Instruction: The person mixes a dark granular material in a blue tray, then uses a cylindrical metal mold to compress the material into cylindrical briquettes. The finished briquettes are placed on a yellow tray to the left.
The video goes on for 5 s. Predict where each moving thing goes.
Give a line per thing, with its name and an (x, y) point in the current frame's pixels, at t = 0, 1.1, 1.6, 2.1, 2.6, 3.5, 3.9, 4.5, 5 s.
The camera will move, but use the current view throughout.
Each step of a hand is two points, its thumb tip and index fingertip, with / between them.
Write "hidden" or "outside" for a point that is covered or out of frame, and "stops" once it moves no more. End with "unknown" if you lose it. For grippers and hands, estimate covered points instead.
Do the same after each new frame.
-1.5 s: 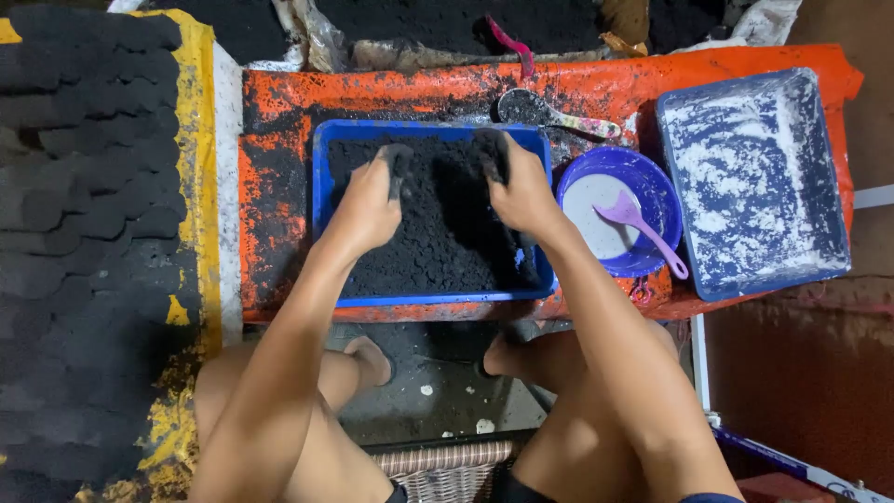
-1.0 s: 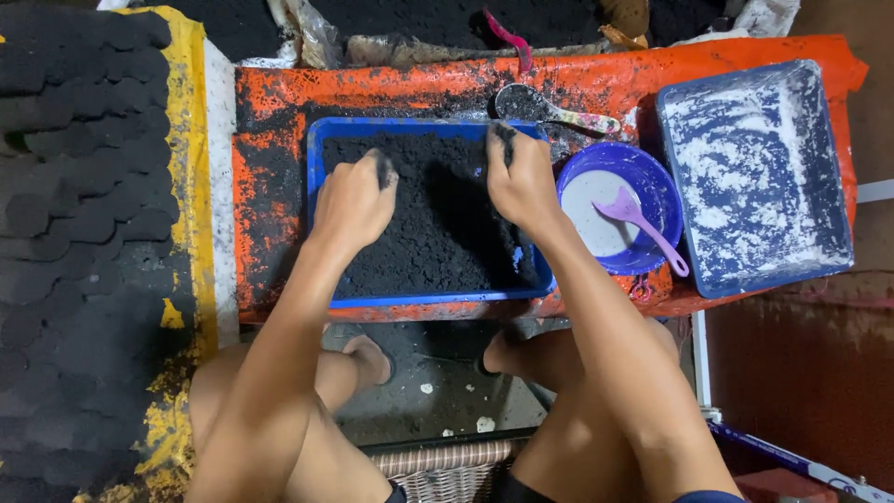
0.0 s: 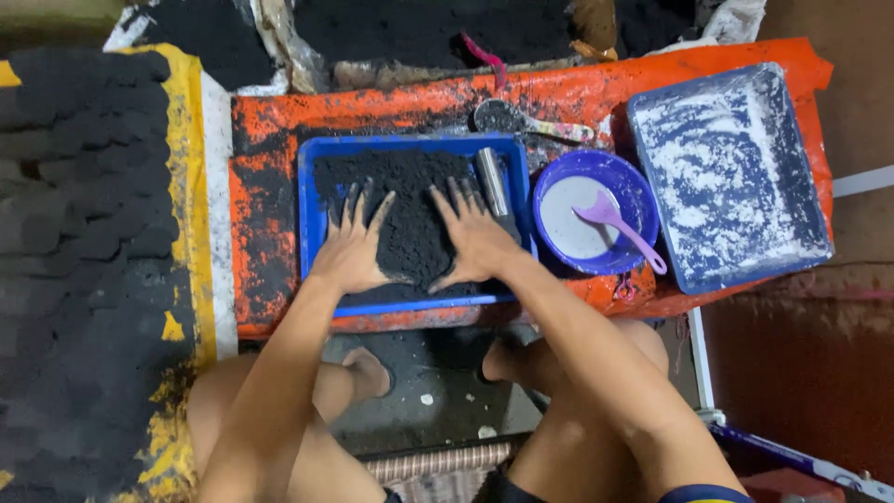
left hand: (416, 280)/(394, 192) (389, 229)/(385, 207) (376, 217)/(380, 186) (394, 182)/(387, 158) (383, 201)/(389, 170) (374, 187)/(379, 159) (369, 178)/(371, 151) (379, 181)/(381, 164) (361, 194)/(373, 169)
right hand: (428, 297)/(429, 185) (427, 213)/(434, 203) (437, 191)/(430, 182) (449, 168)/(438, 173) (470, 175)/(464, 167) (467, 168)/(467, 182) (468, 158)/(469, 175) (455, 163)/(459, 182) (473, 184)/(469, 172)

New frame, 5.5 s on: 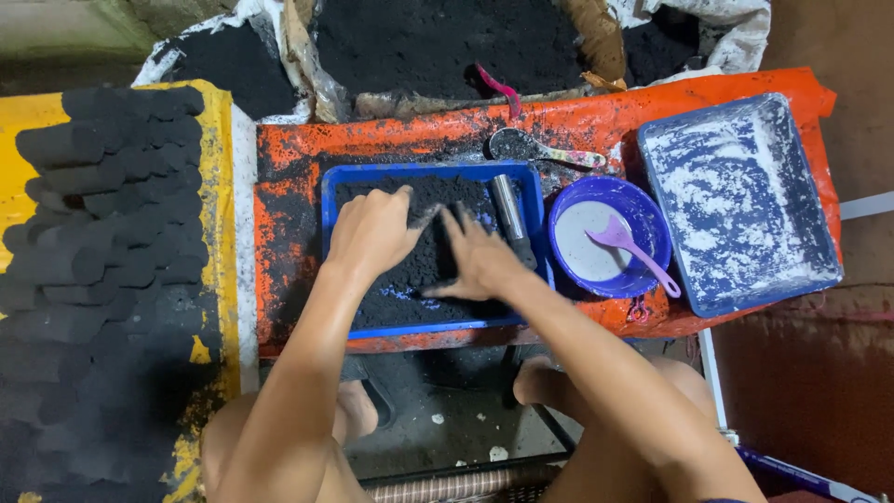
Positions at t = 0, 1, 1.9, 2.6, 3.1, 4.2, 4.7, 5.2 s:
dark granular charcoal mixture: (430, 249) (428, 249) (432, 243) (424, 252) (437, 275) (444, 262) stops
left hand: (406, 221)/(406, 194) (432, 308)/(385, 249) (433, 269)/(409, 213) (432, 237)/(405, 212) (437, 246)/(426, 248) (437, 229)/(433, 203) (409, 229)/(420, 215) (421, 227)/(426, 217)
right hand: (422, 303)/(441, 211) (465, 319)/(463, 242) (435, 262)/(438, 214) (425, 294)/(421, 208) (450, 291)/(442, 255) (461, 236)/(463, 212) (478, 229)/(467, 206) (484, 207)/(471, 205)

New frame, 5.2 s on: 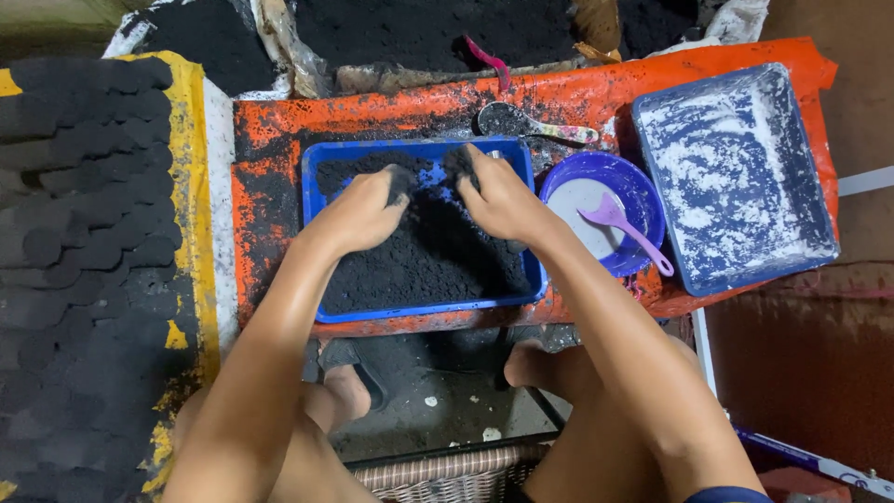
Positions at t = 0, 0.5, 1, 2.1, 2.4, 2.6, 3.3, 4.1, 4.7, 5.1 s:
dark granular charcoal mixture: (423, 238) (427, 235) (425, 235) (403, 233) (403, 226) (407, 220) (406, 234) stops
left hand: (402, 201)/(409, 191) (389, 197)/(390, 181) (380, 210)/(389, 184) (368, 227)/(368, 202) (369, 217)/(368, 190) (371, 226)/(365, 205) (357, 223)/(354, 210) stops
right hand: (469, 181)/(456, 178) (466, 165)/(472, 183) (467, 187)/(455, 178) (428, 253)/(420, 232) (378, 311)/(362, 234) (388, 290)/(375, 248) (418, 202)/(422, 192) (444, 186)/(439, 182) (439, 183)/(435, 155) (444, 173)/(435, 183)

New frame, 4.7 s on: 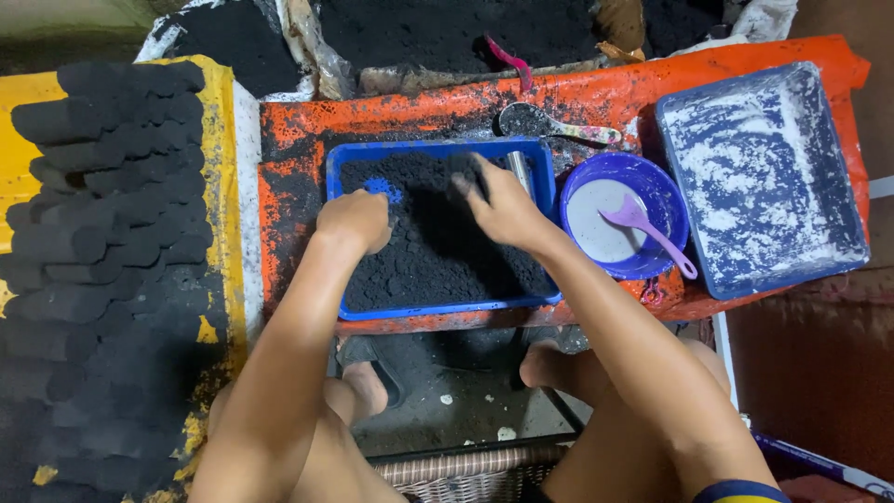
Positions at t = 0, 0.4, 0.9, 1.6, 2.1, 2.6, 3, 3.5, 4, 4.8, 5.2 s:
right hand: (463, 185)/(459, 157) (468, 175)/(458, 184) (464, 179)/(472, 197) (477, 180)/(468, 175) (446, 268)/(446, 200) (445, 295)/(431, 203) (441, 269)/(428, 231) (446, 221)/(445, 193) (459, 183)/(471, 200) (484, 173)/(475, 173) (495, 138)/(495, 159)

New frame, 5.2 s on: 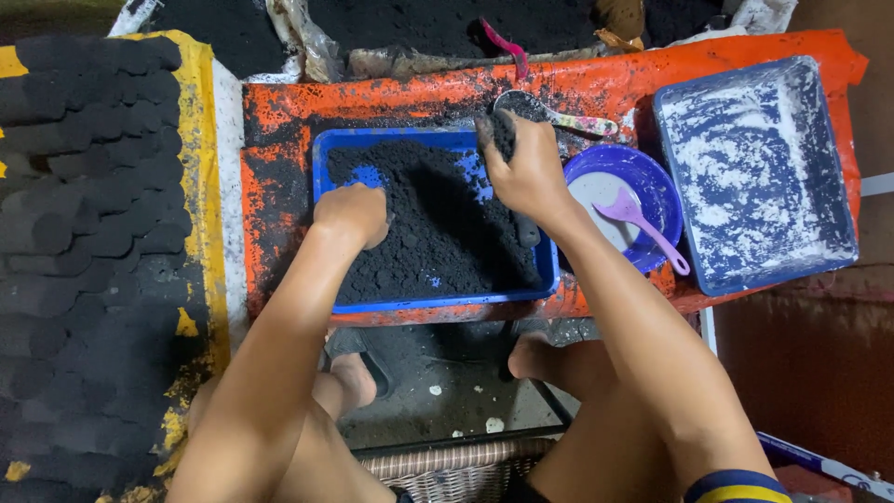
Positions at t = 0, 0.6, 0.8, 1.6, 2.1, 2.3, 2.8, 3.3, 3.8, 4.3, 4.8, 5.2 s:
right hand: (490, 128)/(490, 150) (470, 154)/(465, 155) (473, 148)/(478, 160) (479, 152)/(471, 155) (483, 156)/(470, 157) (489, 158)/(479, 159) (481, 183)/(483, 173) (483, 219)/(480, 199) (501, 237)/(506, 232) (494, 203)/(498, 196) (420, 256)/(410, 240) (406, 269)/(406, 256)

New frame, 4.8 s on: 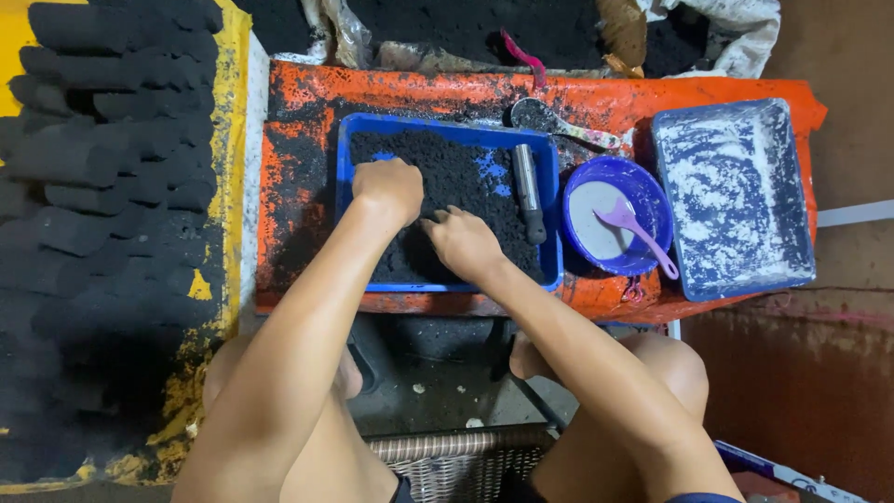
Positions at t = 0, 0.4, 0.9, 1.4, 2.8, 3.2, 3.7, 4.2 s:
left hand: (400, 193)/(399, 201) (401, 190)/(400, 196) (395, 189)/(396, 195) (396, 180)/(398, 191) (437, 230)/(438, 192) (420, 216)/(426, 204) (421, 213)/(413, 189) (416, 192)/(432, 168)
right hand: (437, 242)/(427, 227) (424, 252)/(424, 241) (410, 263)/(410, 260) (408, 264)/(440, 165) (449, 244)/(445, 201) (456, 237)/(454, 209) (492, 202)/(498, 169) (494, 198)/(500, 162)

